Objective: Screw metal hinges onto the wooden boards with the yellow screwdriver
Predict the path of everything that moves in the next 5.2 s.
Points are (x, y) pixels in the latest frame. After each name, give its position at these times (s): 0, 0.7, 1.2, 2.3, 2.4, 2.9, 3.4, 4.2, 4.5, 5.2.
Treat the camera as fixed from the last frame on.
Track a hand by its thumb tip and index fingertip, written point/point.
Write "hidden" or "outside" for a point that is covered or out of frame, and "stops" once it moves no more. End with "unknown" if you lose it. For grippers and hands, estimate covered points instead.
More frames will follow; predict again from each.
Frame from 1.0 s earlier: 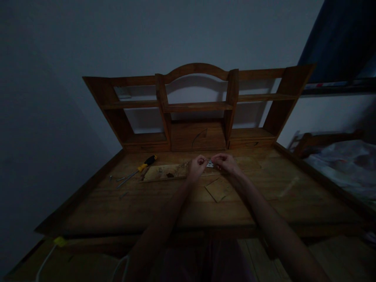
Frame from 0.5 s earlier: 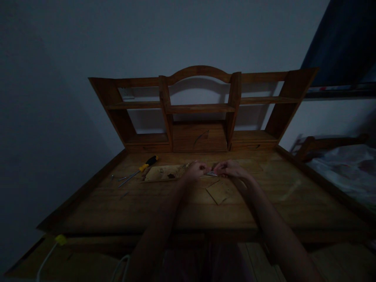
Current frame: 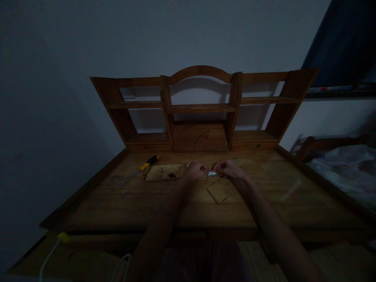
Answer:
small silver metal hinge: (211, 173) (212, 174) (211, 173) (209, 173) (209, 173) (209, 174) (209, 174) (209, 159) (209, 158) (206, 159)
left hand: (212, 169)/(206, 174) (211, 170)/(206, 171) (207, 164)/(206, 167) (207, 165)/(207, 167) (208, 167)/(207, 168) (210, 170)/(208, 169) (207, 167)/(209, 169) (211, 158)/(211, 160) (210, 159)/(211, 157) (210, 160)/(212, 156)
right hand: (216, 172)/(214, 172) (214, 172)/(213, 172) (212, 175)/(215, 173) (211, 174)/(211, 175) (211, 174)/(211, 175) (211, 174)/(212, 175) (212, 175)/(210, 171) (213, 160)/(213, 162) (212, 161)/(209, 161) (209, 162)/(209, 162)

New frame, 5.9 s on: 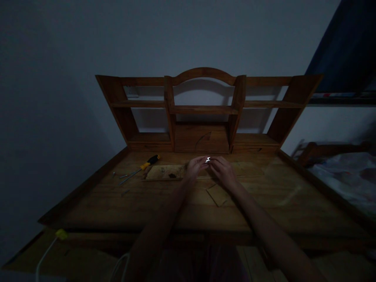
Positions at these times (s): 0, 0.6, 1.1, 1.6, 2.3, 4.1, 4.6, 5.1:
small silver metal hinge: (208, 160) (215, 174) (210, 176) stops
left hand: (208, 158)/(209, 157) (211, 165)/(207, 166) (212, 174)/(209, 171) (211, 174)/(209, 172) (210, 174)/(208, 171) (126, 177)/(124, 178) (128, 177)/(127, 177) (137, 158)/(135, 158)
right hand: (210, 167)/(207, 164) (215, 171)/(216, 172) (213, 173)/(212, 175) (212, 177)/(212, 175) stops

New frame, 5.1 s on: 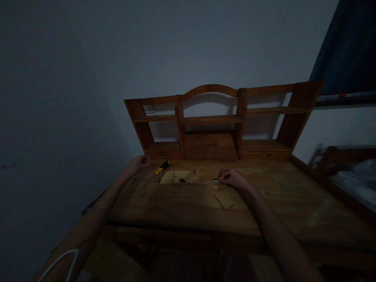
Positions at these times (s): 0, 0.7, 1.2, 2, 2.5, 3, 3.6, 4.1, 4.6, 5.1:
yellow and black screwdriver: (159, 171) (159, 171) (159, 171) (159, 171) (158, 174) (172, 131) (225, 157) (224, 159) (224, 159) (220, 156)
left hand: (153, 164)/(152, 164) (213, 175)/(217, 176) (216, 178)/(216, 176) unknown
right hand: (219, 181)/(219, 182) (219, 181)/(220, 182) (219, 181)/(219, 181) (184, 154)/(188, 151) (158, 166)/(164, 161) (176, 122)/(182, 123) (229, 150)/(235, 147) (225, 154)/(232, 146) (223, 154)/(231, 147) (219, 151)/(222, 143)

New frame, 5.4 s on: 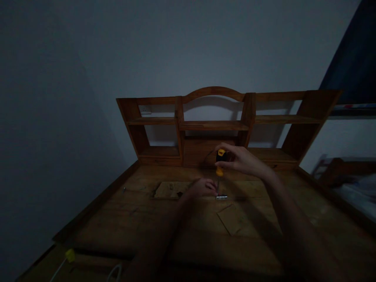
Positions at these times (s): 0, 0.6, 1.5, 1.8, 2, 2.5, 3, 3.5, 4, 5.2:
right hand: (218, 163)/(215, 152) (218, 157)/(213, 146) (219, 160)/(212, 143) (216, 159)/(213, 147) (220, 159)/(212, 146) (219, 156)/(214, 145) (220, 158)/(213, 144) stops

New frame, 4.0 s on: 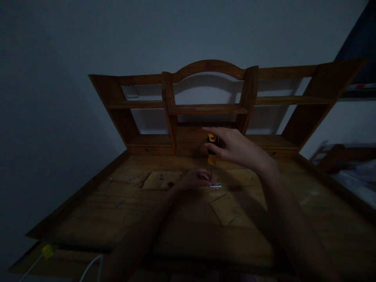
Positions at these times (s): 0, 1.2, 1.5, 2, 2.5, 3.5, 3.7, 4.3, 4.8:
right hand: (209, 145)/(203, 129) (211, 145)/(203, 130) (212, 145)/(206, 125) (211, 144)/(205, 125) (210, 144)/(205, 126) (213, 142)/(206, 128) (212, 141)/(208, 128) (207, 143)/(208, 135) (206, 144)/(208, 137)

